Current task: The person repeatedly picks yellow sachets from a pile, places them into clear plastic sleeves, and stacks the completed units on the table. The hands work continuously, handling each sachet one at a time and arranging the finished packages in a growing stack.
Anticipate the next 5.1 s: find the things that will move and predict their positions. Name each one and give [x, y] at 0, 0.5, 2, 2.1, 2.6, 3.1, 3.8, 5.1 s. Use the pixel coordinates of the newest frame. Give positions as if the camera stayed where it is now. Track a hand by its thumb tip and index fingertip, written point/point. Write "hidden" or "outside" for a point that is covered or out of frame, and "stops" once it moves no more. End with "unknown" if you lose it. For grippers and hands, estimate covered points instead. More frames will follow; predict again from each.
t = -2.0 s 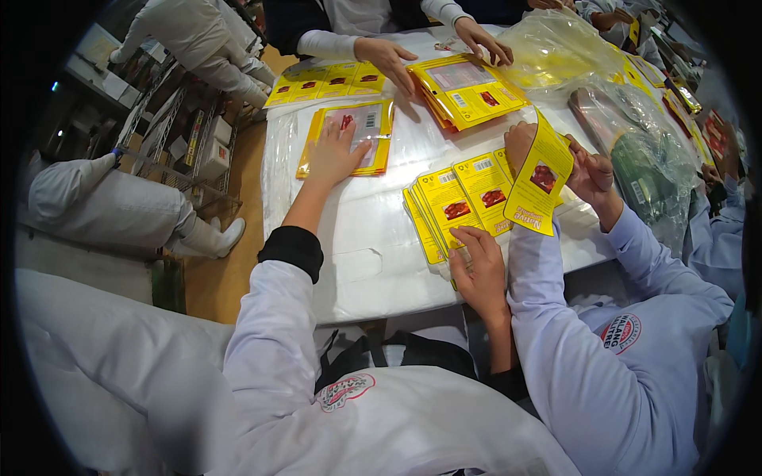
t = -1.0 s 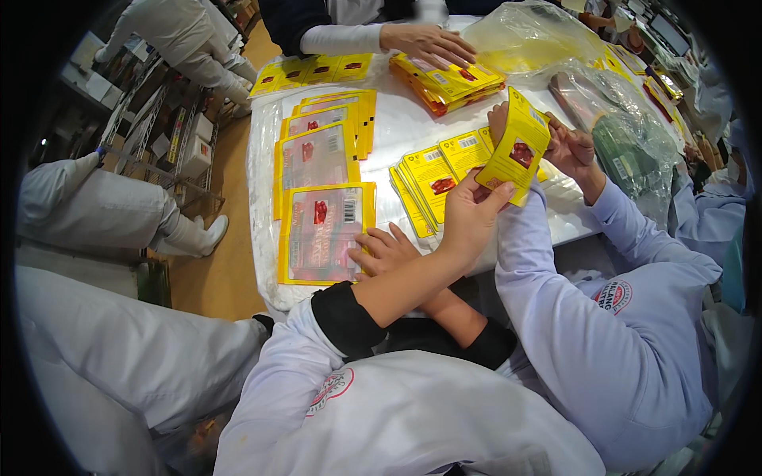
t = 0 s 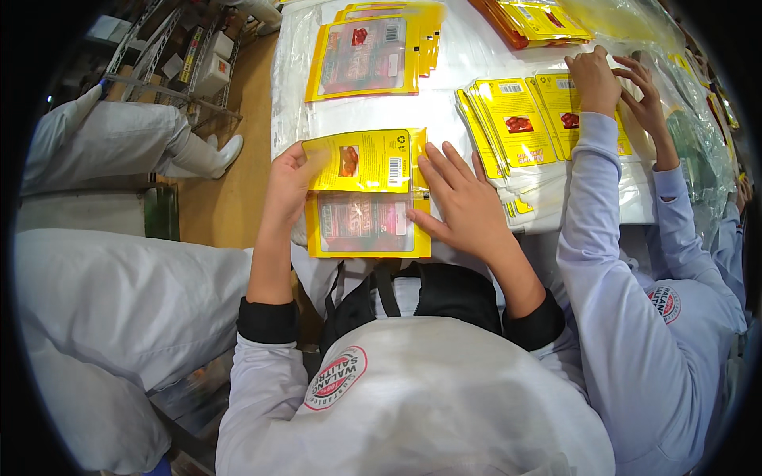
yellow-edged clear pouch: [369, 192] [368, 198] [561, 7] [551, 16] outside [539, 6] stops
yellow product label: [355, 162] [361, 161] [549, 19] [535, 33] [552, 12] stops
yellow-edged clear pouch: [363, 56] [363, 56] [363, 56] [363, 56] [363, 56] [364, 139] [360, 153] [365, 168]
yellow product label: hidden hidden [594, 89] [594, 89] [594, 89] [594, 89] [457, 108] [367, 136]
left hand: [324, 153]/[329, 144] [331, 154]/[333, 145] outside outside [488, 15]/[504, 5] [385, 170]/[383, 136] [428, 112]/[427, 99] [361, 130]/[333, 90]

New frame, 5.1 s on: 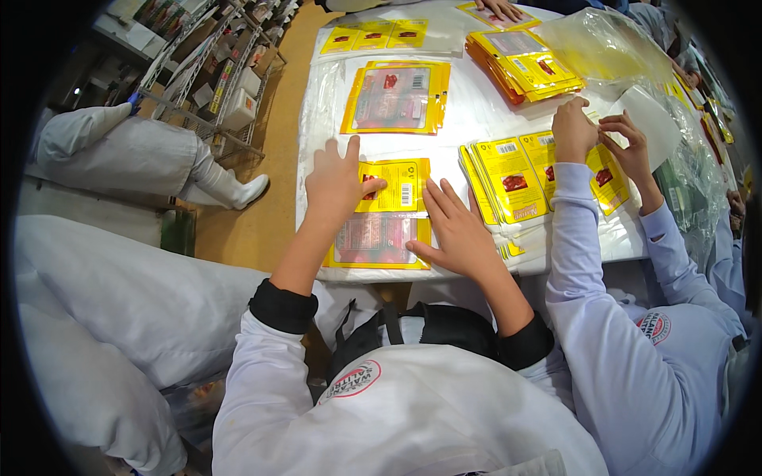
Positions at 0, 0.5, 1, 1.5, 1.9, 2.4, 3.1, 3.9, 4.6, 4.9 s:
yellow-edged clear pouch: [377, 215] [377, 219] [539, 48] [546, 64] [546, 64] [546, 64] [546, 64] hidden hidden hidden
yellow product label: [380, 187] [405, 211] [542, 57] [551, 80] [551, 80] [551, 80] [551, 80] hidden hidden hidden
yellow-edged clear pouch: [393, 98] [393, 98] [393, 98] [391, 94] [393, 191] [388, 187] [397, 214] [388, 235] [390, 228] [392, 228]
yellow product label: hidden hidden [618, 130] [618, 130] [618, 130] [617, 125] [473, 96] [390, 201] [391, 197] [396, 199]
left hand: [375, 181]/[352, 143] [402, 270]/[401, 249] [476, 32]/[485, 23] [424, 78]/[435, 59] [405, 224]/[400, 204] [600, 142]/[580, 125] [409, 125]/[384, 85] [374, 198]/[365, 184] [376, 197]/[366, 177] [392, 204]/[371, 159]
right hand: [411, 243]/[428, 192] [446, 217]/[444, 183] [443, 221]/[442, 187] [433, 225]/[431, 193] [423, 216]/[426, 183] [416, 238]/[407, 202] [429, 242]/[417, 219] [413, 255]/[439, 199] [410, 251]/[442, 192] [413, 251]/[445, 193]

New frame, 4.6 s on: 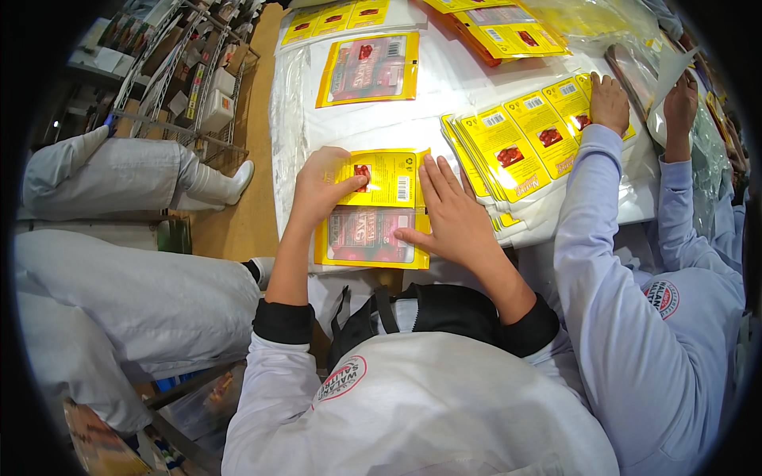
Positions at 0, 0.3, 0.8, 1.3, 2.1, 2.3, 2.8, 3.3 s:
yellow-edged clear pouch: [374, 212] [377, 211] [370, 210] [381, 211] [543, 36] [536, 43] [526, 38] [526, 38]
yellow product label: [371, 178] [375, 181] [370, 181] [397, 190] [548, 46] [546, 54] [543, 62] [543, 62]
yellow-edged clear pouch: [369, 68] [369, 68] [369, 68] [369, 68] [369, 68] [369, 68] [359, 98] [372, 196]
left hand: [359, 180]/[346, 160] [375, 186]/[348, 142] [390, 202]/[358, 171] [410, 264]/[406, 221] [491, 22]/[498, 17] [485, 48]/[504, 39] [371, 124]/[363, 98] [368, 214]/[367, 191]
right hand: [399, 232]/[427, 167] [403, 233]/[431, 168] [407, 226]/[417, 175] [449, 218]/[432, 182] [449, 238]/[442, 198] [440, 244]/[436, 205] [431, 237]/[429, 200] [398, 228]/[400, 189]

